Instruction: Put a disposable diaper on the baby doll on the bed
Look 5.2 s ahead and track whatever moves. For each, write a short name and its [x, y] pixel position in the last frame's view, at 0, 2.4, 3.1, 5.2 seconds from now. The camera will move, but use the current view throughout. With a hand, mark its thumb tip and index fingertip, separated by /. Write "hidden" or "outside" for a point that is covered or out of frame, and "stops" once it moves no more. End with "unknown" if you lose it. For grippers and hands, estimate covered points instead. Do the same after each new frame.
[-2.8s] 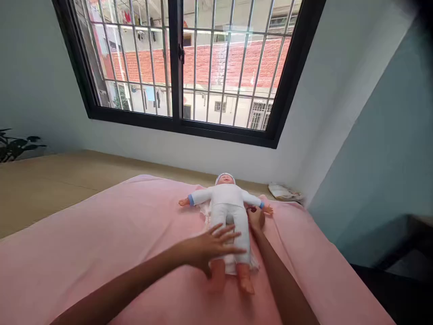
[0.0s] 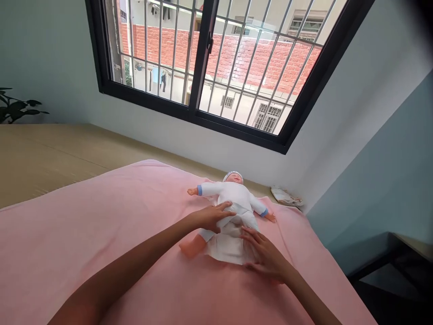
white disposable diaper: [228, 244] [237, 206] [236, 205] [232, 203]
left hand: [215, 231]/[237, 214] [225, 193]/[223, 197] [224, 194]/[223, 199] unknown
right hand: [245, 258]/[239, 239] [254, 197]/[253, 204] [248, 196]/[251, 204] [249, 206]/[249, 207]

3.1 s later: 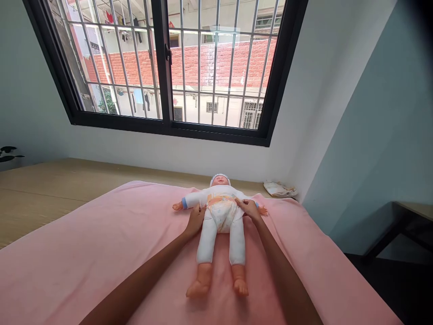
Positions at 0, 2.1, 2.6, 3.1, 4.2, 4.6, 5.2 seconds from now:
right hand: [234, 199]/[240, 206] [240, 208]/[241, 210] [240, 210]/[239, 211] [240, 216]/[247, 219] [241, 207]/[250, 211] [239, 209]/[248, 211] [248, 213]/[255, 215]

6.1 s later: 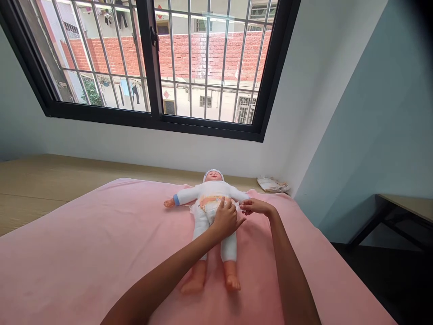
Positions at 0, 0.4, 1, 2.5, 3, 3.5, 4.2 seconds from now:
right hand: [238, 208]/[244, 211] [239, 209]/[245, 213] [237, 205]/[242, 210] [195, 216]/[192, 210] [200, 213]/[196, 209] [190, 218]/[194, 220] [191, 217]/[194, 220]

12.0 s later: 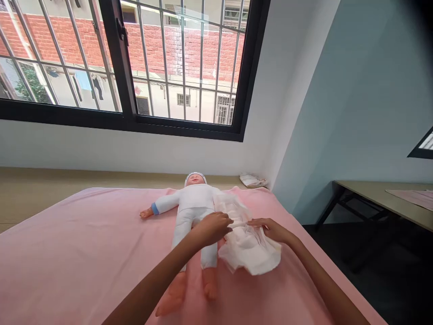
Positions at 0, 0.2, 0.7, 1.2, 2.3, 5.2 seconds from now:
white disposable diaper: [245, 239] [244, 242] [249, 251] [248, 248] [246, 248] [208, 240]
left hand: [231, 230]/[232, 230] [240, 263]/[242, 234] [238, 276]/[252, 241] [209, 223]/[221, 224] unknown
right hand: [259, 231]/[246, 226] [251, 227]/[240, 223] [254, 225]/[251, 213] [234, 237]/[232, 225] [240, 231]/[238, 229] [220, 207]/[217, 205]

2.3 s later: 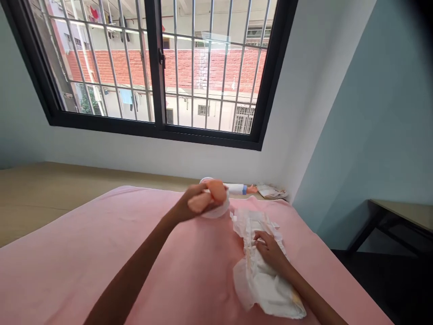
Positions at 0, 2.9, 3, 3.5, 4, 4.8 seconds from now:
white disposable diaper: [264, 264] [222, 249] [222, 249] [221, 249] [222, 249] [217, 252]
right hand: [258, 243]/[255, 241] [236, 215]/[232, 213] [236, 215]/[234, 214] [240, 215]/[238, 216] [237, 209]/[237, 213] [244, 245]/[227, 243]

